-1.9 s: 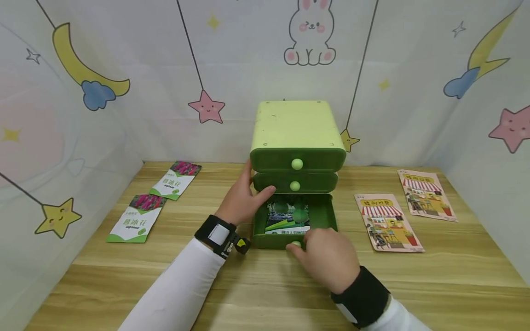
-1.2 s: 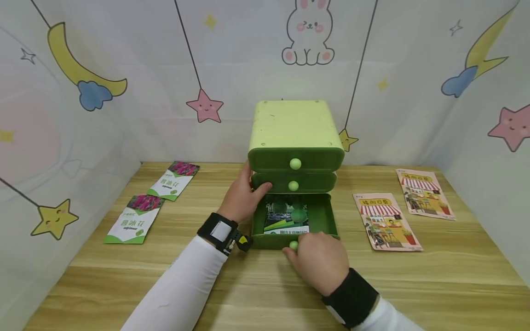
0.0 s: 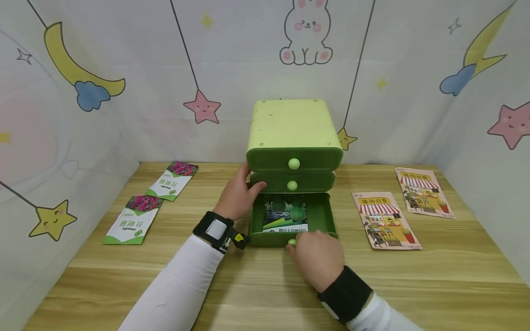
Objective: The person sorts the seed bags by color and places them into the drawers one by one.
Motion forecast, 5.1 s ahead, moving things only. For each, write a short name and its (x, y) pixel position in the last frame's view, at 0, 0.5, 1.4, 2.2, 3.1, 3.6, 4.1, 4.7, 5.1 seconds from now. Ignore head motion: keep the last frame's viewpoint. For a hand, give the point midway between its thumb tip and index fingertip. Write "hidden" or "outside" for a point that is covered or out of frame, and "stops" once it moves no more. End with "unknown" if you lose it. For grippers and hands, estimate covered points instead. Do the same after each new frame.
green drawer with round knob: (293, 222) (293, 221) (293, 218) (293, 216) (292, 213) (292, 211) (292, 210) stops
right hand: (289, 249) (290, 246) (290, 240) (290, 236) (289, 229) (289, 226) (289, 225) (288, 220) (288, 217)

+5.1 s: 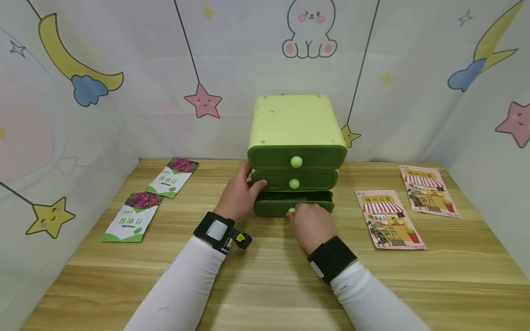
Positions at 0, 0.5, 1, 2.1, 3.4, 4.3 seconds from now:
green drawer with round knob: (293, 205) (293, 201) (293, 199) (293, 198) (283, 200) (283, 200)
left hand: (258, 168) (258, 168) (258, 168) (257, 168) (248, 155) (255, 145)
right hand: (289, 216) (289, 211) (289, 208) (289, 208) (291, 195) (290, 193)

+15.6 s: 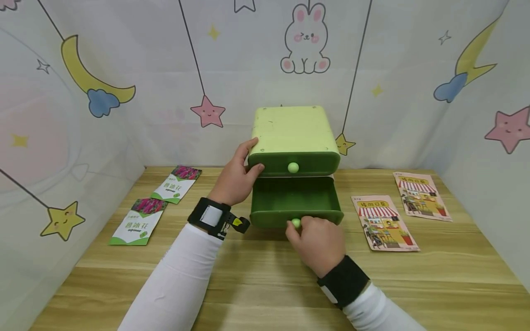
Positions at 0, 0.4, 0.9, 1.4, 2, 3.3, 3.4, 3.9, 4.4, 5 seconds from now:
left hand: (256, 151) (256, 151) (255, 152) (255, 152) (255, 152) (248, 160) (248, 161) (243, 171) (234, 179) (228, 185)
right hand: (293, 231) (293, 232) (293, 233) (294, 234) (294, 235) (308, 225) (311, 220) (334, 199) (359, 195) (373, 209)

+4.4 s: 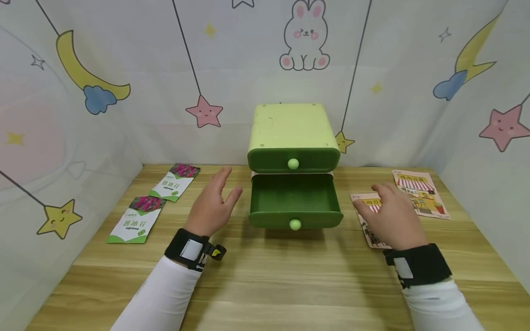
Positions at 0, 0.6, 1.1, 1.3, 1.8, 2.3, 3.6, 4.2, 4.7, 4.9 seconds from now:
pink seed bag: (368, 218) (368, 218) (368, 218) (381, 219) (381, 219) (379, 220) (385, 192) (381, 190) (365, 194) (354, 197)
left hand: (232, 177) (227, 183) (225, 188) (225, 190) (224, 192) unknown
right hand: (357, 193) (372, 207) (375, 215) (374, 218) (372, 227) (378, 222) (403, 182) (399, 177) (383, 179) (372, 181)

